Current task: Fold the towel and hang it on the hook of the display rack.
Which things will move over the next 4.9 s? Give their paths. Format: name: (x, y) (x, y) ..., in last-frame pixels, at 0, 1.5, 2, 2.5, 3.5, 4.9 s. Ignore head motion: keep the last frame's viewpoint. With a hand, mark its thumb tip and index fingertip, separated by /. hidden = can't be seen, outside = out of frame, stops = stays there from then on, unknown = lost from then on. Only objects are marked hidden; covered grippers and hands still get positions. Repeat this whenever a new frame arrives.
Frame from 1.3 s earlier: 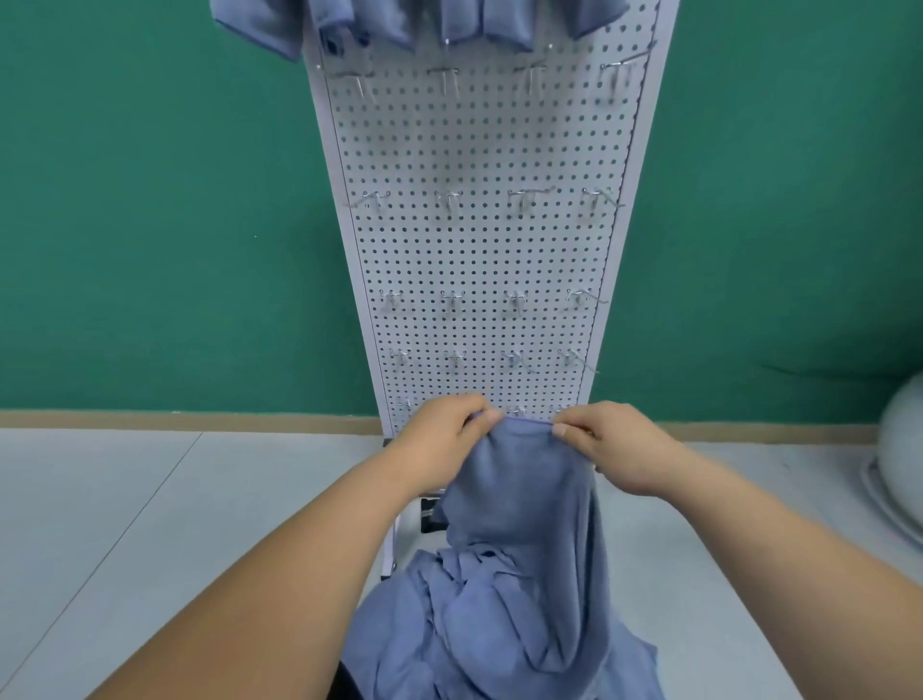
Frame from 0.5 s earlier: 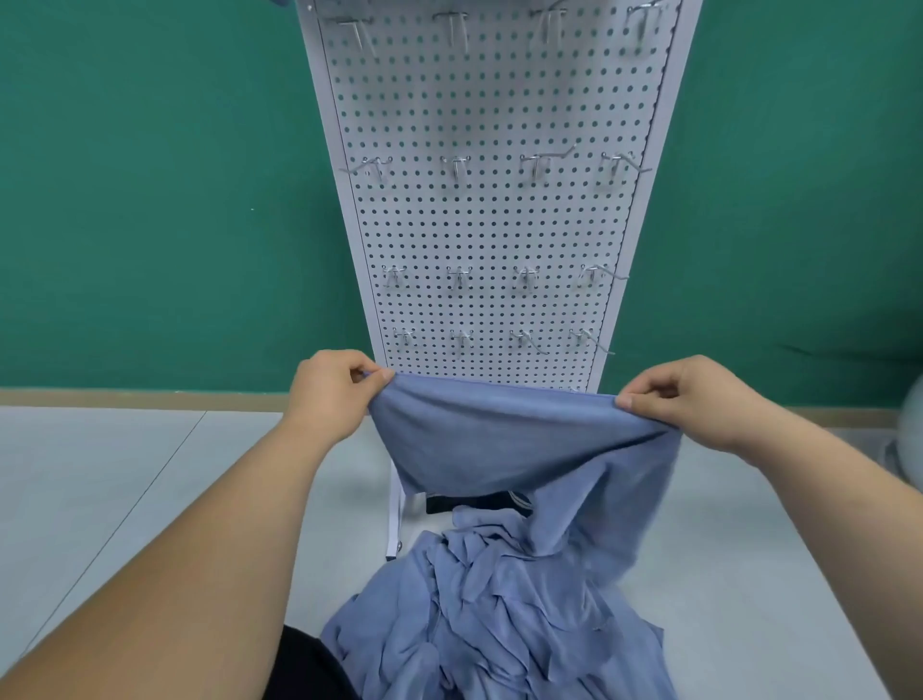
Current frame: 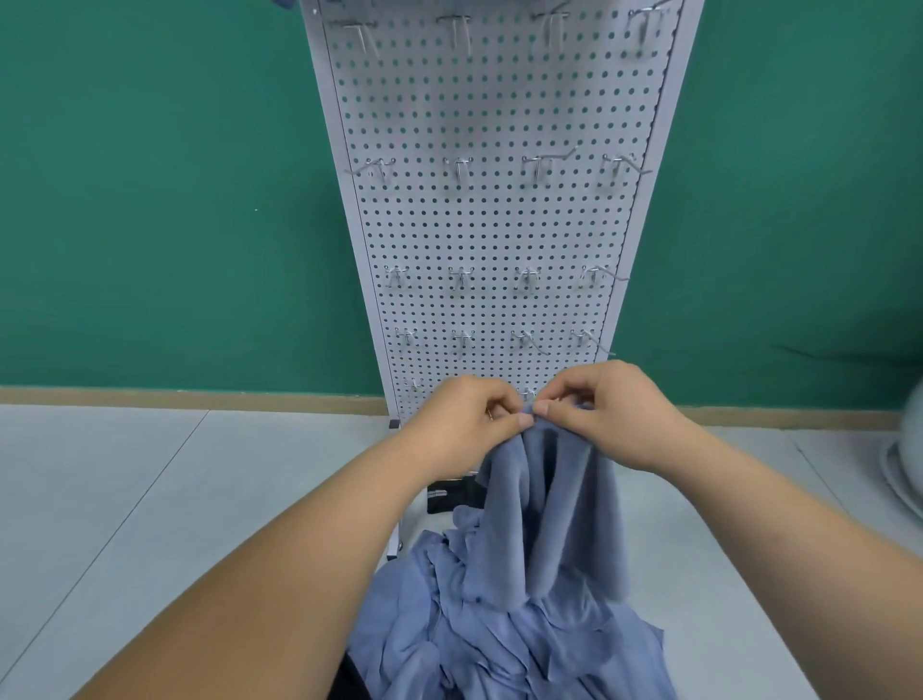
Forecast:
blue yoga towel: (548, 505) (529, 432) (512, 476) (527, 486) (503, 454) (523, 454)
left hand: (526, 418)/(522, 422) (448, 349)/(452, 342) (512, 390)/(509, 370) (533, 407)/(532, 379) (429, 359)/(434, 359) (407, 375)/(412, 371)
right hand: (537, 405)/(544, 413) (616, 349)/(606, 342) (549, 402)/(550, 401) (538, 403)/(536, 394) (616, 419)/(625, 415) (641, 383)/(649, 386)

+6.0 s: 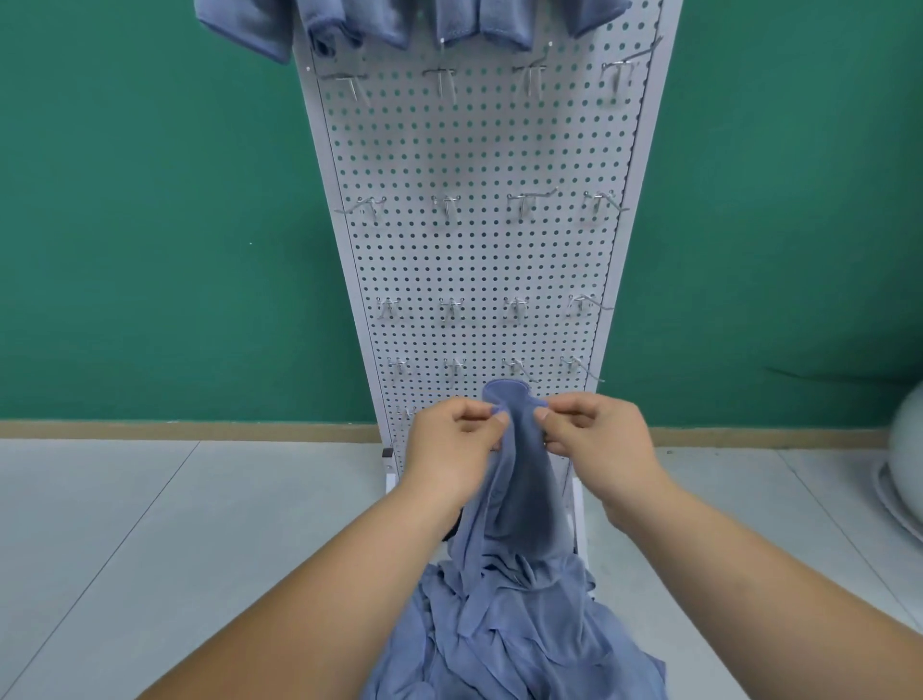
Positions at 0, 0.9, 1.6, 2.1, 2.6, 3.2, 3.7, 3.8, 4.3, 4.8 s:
blue yoga towel: (513, 483) (536, 486) (521, 486) (552, 525) (517, 491) (497, 431) (527, 489) (526, 477) (524, 446) (540, 432)
left hand: (500, 414)/(498, 413) (478, 426)/(481, 419) (480, 427)/(480, 420) (518, 459)/(521, 429) (503, 394)/(507, 391) (383, 360)/(387, 360) (432, 440)/(415, 413) (427, 442)/(415, 408) (440, 421)/(435, 398) (443, 412)/(431, 421)
right hand: (539, 413)/(543, 409) (548, 412)/(547, 410) (588, 438)/(592, 438) (542, 459)/(549, 455) (535, 505)/(545, 493) (587, 473)/(615, 467) (611, 430)/(635, 409) (610, 436)/(628, 401) (605, 427)/(611, 400) (635, 404)/(636, 408)

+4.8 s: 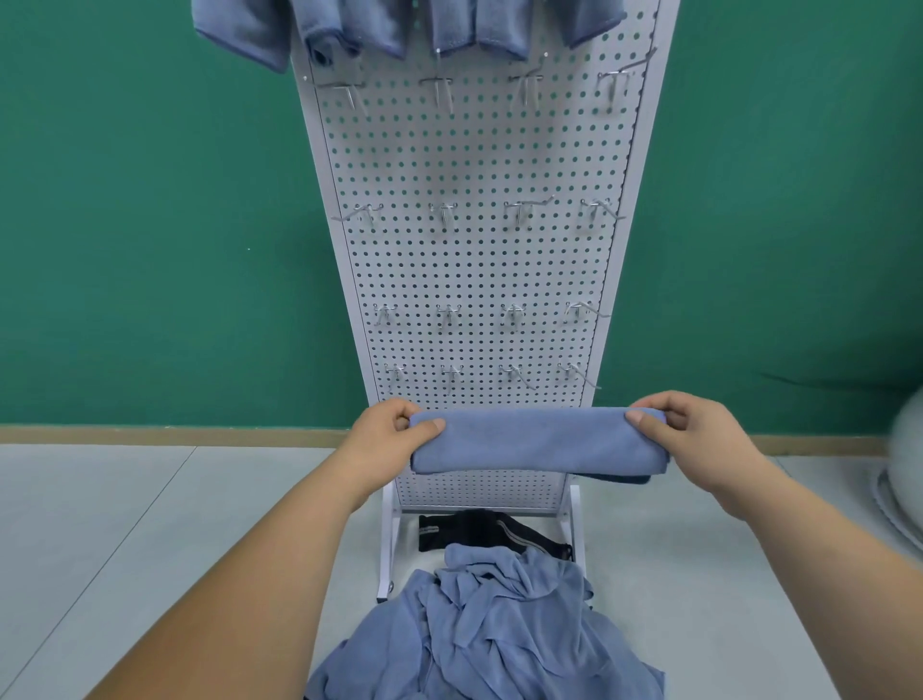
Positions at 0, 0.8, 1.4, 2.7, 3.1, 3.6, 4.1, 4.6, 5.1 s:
blue yoga towel: (537, 440) (533, 461) (513, 450) (661, 28) outside (631, 13) (652, 23) stops
left hand: (439, 419)/(427, 429) (443, 448)/(416, 457) (501, 448)/(499, 432) outside outside outside (590, 157)/(600, 98) (441, 570)/(445, 533) (435, 622)/(439, 582)
right hand: (632, 412)/(632, 416) (621, 442)/(628, 442) (522, 444)/(530, 434) outside outside outside (683, 160)/(740, 77) (541, 558)/(543, 496) (511, 618)/(502, 574)

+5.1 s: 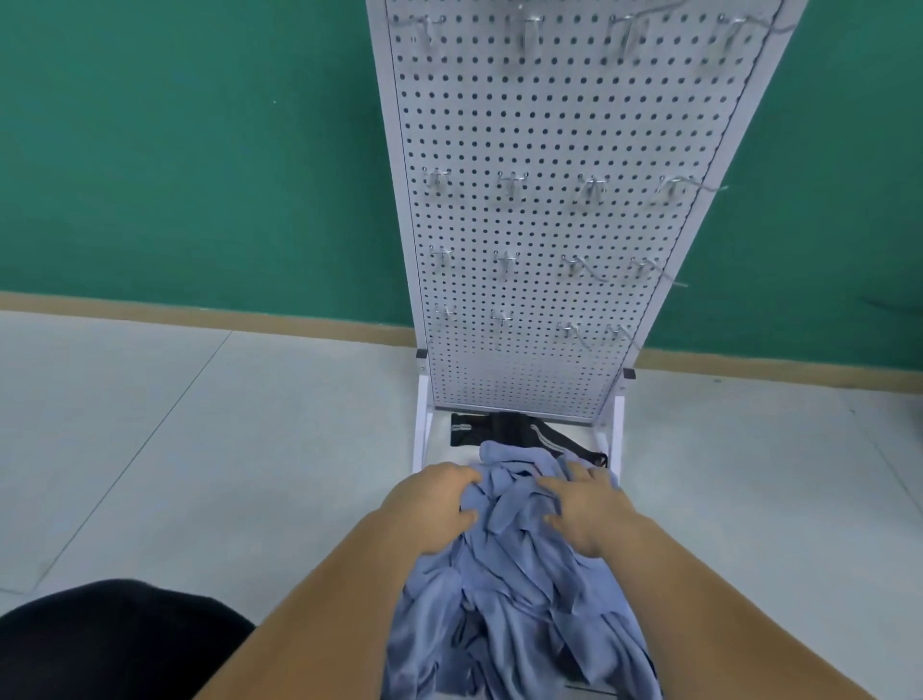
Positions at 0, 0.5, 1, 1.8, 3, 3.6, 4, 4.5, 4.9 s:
blue yoga towel: (512, 498) (539, 471) (525, 394) (524, 402) (518, 406) (547, 388) (551, 431) (533, 390) (537, 424)
left hand: (472, 510)/(477, 475) (527, 463)/(516, 418) (536, 302)/(520, 317) (531, 334)/(513, 334) (499, 294)/(493, 300) (478, 293)/(476, 277) (532, 331)/(530, 337) (458, 288)/(462, 279) (540, 317)/(535, 319)
right hand: (547, 515)/(540, 474) (540, 450)/(536, 436) (581, 320)/(572, 282) (578, 288)/(568, 290) (560, 328)/(570, 342) (601, 321)/(608, 326) (568, 328)/(573, 335) (598, 318)/(608, 330) (561, 322)/(566, 325)

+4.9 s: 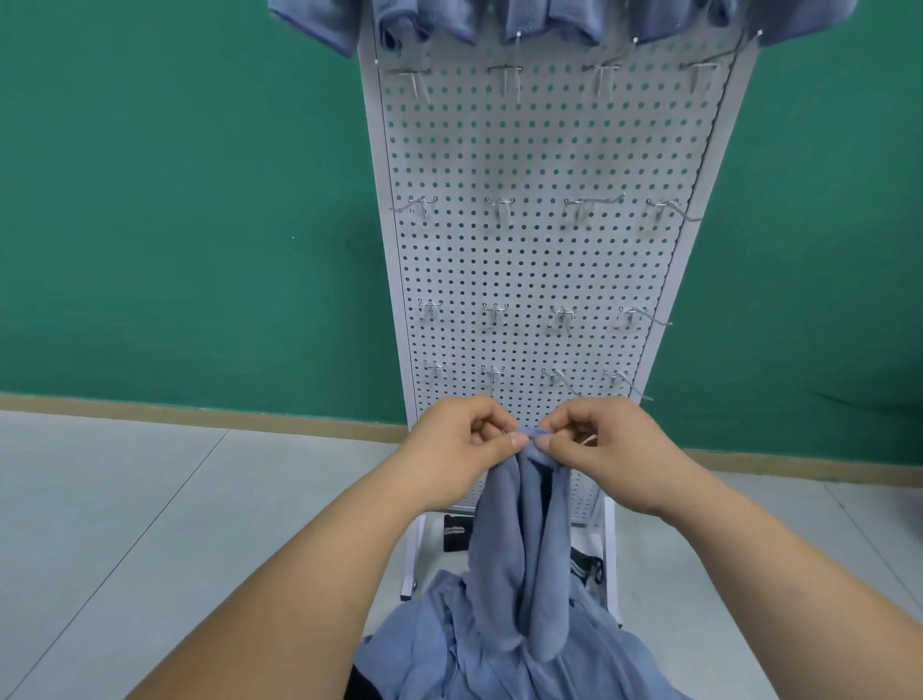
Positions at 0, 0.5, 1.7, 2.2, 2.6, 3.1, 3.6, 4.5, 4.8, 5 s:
blue yoga towel: (522, 541) (488, 493) (526, 519) (524, 526) (514, 531) (517, 540) (502, 479) (519, 466) (498, 459) (510, 463)
left hand: (520, 438)/(516, 439) (458, 393)/(457, 398) (504, 424)/(506, 402) (530, 435)/(527, 411) (514, 434)/(519, 415) (521, 442)/(521, 443) (395, 382)/(392, 389) (372, 400)/(375, 400) (346, 389)/(351, 391) (360, 376)/(368, 383)
right hand: (539, 443)/(543, 446) (573, 450)/(582, 452) (542, 427)/(543, 427) (535, 430)/(537, 407) (533, 446)/(546, 443) (527, 454)/(538, 448) (602, 447)/(613, 443) (642, 396)/(648, 369) (625, 398)/(630, 409) (646, 378)/(646, 392)

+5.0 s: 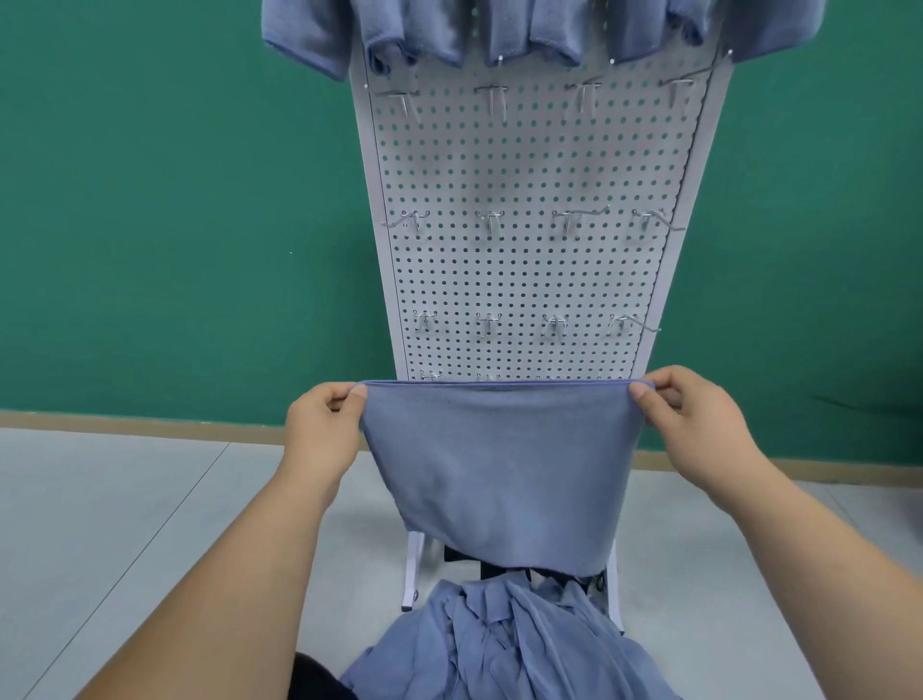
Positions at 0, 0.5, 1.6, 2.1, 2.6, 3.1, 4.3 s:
blue yoga towel: (505, 471) (508, 485) (517, 535) (536, 502) (525, 484) (513, 512) (481, 494)
left hand: (356, 387)/(365, 393) (375, 398)/(383, 395) (490, 430)/(515, 423) (486, 455)/(484, 434) (472, 429)/(464, 426) (444, 425)/(444, 419) (406, 372)/(412, 377)
right hand: (636, 384)/(637, 397) (620, 382)/(615, 393) (508, 439)/(519, 420) (554, 418)/(542, 410) (595, 420)/(590, 419) (579, 437)/(583, 433) (562, 547)/(578, 530)

